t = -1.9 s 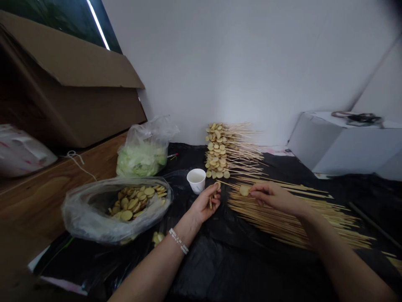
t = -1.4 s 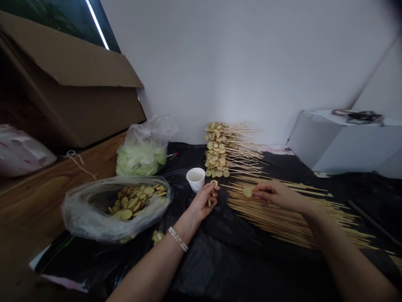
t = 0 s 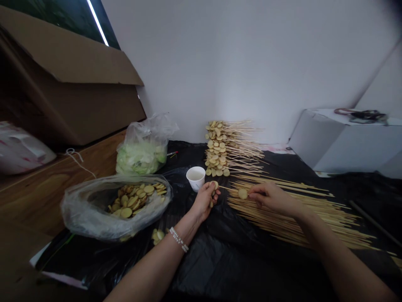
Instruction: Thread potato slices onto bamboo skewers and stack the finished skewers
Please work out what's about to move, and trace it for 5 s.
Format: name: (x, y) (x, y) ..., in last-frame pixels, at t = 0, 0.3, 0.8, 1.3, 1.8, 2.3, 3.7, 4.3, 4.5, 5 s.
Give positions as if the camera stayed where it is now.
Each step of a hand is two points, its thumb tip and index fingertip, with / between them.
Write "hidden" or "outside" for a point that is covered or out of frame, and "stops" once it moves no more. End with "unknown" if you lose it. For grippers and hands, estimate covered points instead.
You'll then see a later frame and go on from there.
bamboo skewer with potato slice: (242, 193) (243, 193) (252, 193) (247, 194) (246, 194) (245, 194) (241, 194) stops
right hand: (249, 196)/(256, 206) (248, 196)/(255, 205) (257, 195)/(260, 203) (253, 196)/(255, 204) (253, 196)/(257, 204) (252, 196)/(256, 205) (247, 197)/(254, 205) (245, 198)/(250, 206) (245, 198)/(250, 206) (244, 199)/(247, 205)

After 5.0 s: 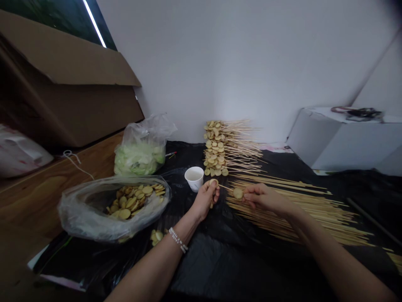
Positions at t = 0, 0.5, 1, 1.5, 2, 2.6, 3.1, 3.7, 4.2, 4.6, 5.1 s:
bamboo skewer with potato slice: (238, 193) (235, 193) (232, 195) (231, 195) (230, 196) (228, 194) (229, 191) (232, 184) (221, 196) (228, 191) (236, 180)
round potato slice: (214, 183) (213, 181) (212, 181) (212, 181) (212, 182) (219, 186) (220, 184) (224, 173) (212, 186) (219, 179) (229, 171)
round potato slice: hidden hidden hidden hidden hidden hidden hidden (211, 201) (217, 205) (222, 198) (220, 184)
left hand: (217, 181)/(218, 189) (214, 179)/(216, 187) (213, 180)/(215, 188) (214, 180)/(215, 187) (214, 180)/(215, 188) (219, 182)/(221, 192) (220, 182)/(223, 194) (213, 180)/(222, 185) (210, 180)/(230, 182) (212, 180)/(230, 183) (220, 185)/(219, 183)
right hand: (243, 198)/(246, 204) (240, 198)/(246, 207) (238, 198)/(243, 207) (236, 199)/(241, 208) (235, 199)/(239, 208) (235, 197)/(237, 206) (234, 197)/(238, 205) (234, 191)/(234, 194) (217, 216)/(225, 208) (227, 199)/(230, 202) (237, 186)/(235, 192)

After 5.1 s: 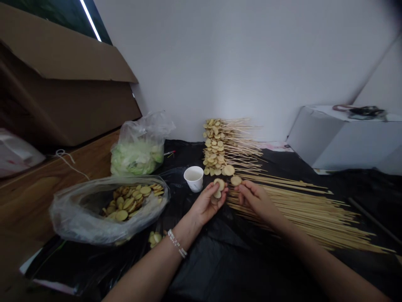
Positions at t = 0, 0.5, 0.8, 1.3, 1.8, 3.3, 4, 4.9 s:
bamboo skewer with potato slice: (236, 180) (239, 188) (241, 193) (242, 194) (244, 195) (244, 191) (242, 191) (241, 193)
round potato slice: (229, 170) (229, 181) (230, 187) (231, 189) (232, 191) (232, 188) (232, 188) (229, 190)
round potato slice: (219, 184) (212, 181) (210, 181) (211, 180) (212, 182) stops
small potato slice: (217, 194) (209, 192) (209, 193) (209, 193) hidden hidden hidden hidden
left hand: (220, 185)/(219, 183) (213, 180)/(210, 180) (211, 181)/(209, 180) (211, 181)/(209, 180) (214, 183)/(211, 183) stops
right hand: (237, 186)/(236, 192) (243, 195)/(246, 202) (246, 198)/(249, 206) (247, 198)/(250, 206) (249, 200)/(250, 208) (250, 195)/(255, 201) (251, 193)/(253, 200) (248, 195)/(253, 205)

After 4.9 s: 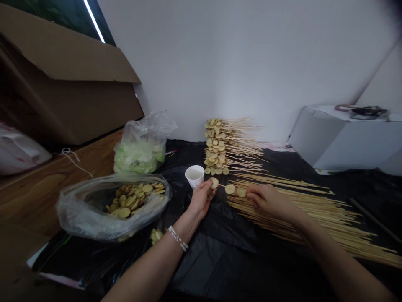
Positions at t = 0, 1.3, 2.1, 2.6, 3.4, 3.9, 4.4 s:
bamboo skewer with potato slice: (241, 192) (238, 192) (237, 191) (236, 192) (234, 196) stops
right hand: (249, 194)/(254, 204) (246, 194)/(249, 202) (246, 194)/(245, 201) (243, 194)/(244, 202) (239, 199)/(244, 208) stops

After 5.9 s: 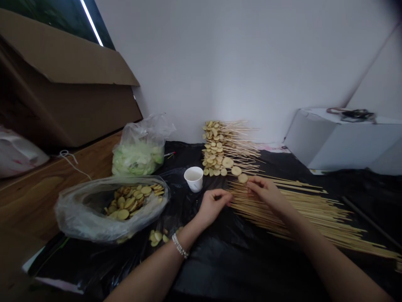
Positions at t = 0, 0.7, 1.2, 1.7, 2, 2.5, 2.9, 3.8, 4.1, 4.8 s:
bamboo skewer with potato slice: (242, 178) (292, 159) (230, 155) (222, 152) (222, 151) hidden hidden hidden hidden hidden
round potato slice: (236, 170) (288, 149) (223, 152) (218, 150) (217, 149) hidden hidden hidden hidden hidden
round potato slice: (227, 163) (280, 139) (215, 149) (212, 146) (211, 146) hidden hidden hidden hidden hidden
bare bamboo skewer: hidden hidden hidden hidden hidden (264, 177) (265, 175) (262, 176) (259, 180) (253, 191)
left hand: (233, 196)/(235, 201) (253, 242)/(256, 241) (252, 241)/(254, 236) (251, 240)/(253, 235) (246, 215)/(247, 218) (221, 188)/(226, 186) (221, 190)/(225, 185) (218, 206)/(225, 183) (221, 203)/(225, 182) (211, 179)/(228, 181)
right hand: (246, 183)/(246, 188) (292, 165)/(291, 164) (235, 158)/(234, 159) (230, 157)/(228, 157) (254, 155)/(251, 154) (266, 177)/(262, 177) (272, 180)/(266, 182) (262, 185)/(261, 186) (258, 184)/(258, 186) (232, 188)/(232, 193)

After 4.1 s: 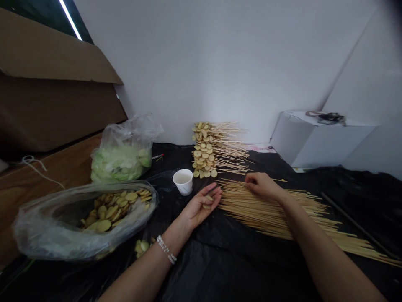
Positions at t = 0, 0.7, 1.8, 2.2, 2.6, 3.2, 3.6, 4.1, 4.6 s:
small potato slice: (208, 200) (211, 202) (215, 191) (209, 188) (208, 187) (208, 187) (209, 187) (210, 190) (207, 187)
bare bamboo skewer: (248, 181) (242, 192) (242, 195) (241, 195) (241, 195) (241, 195) (241, 195) (241, 199) (240, 195)
left hand: (211, 206)/(215, 184) (201, 182)/(218, 183) (215, 192)/(215, 190) (209, 188)/(209, 186) (208, 188)/(208, 185) (209, 189)/(208, 186) (210, 189)/(208, 188) (213, 191)/(211, 190) (209, 187)/(207, 188)
right hand: (248, 185)/(248, 187) (222, 190)/(222, 195) (219, 191)/(222, 194) (223, 190)/(221, 192) (224, 193)/(221, 192) (224, 193)/(222, 194) (225, 193)/(222, 195) (226, 197)/(221, 197) (225, 192)/(223, 194)

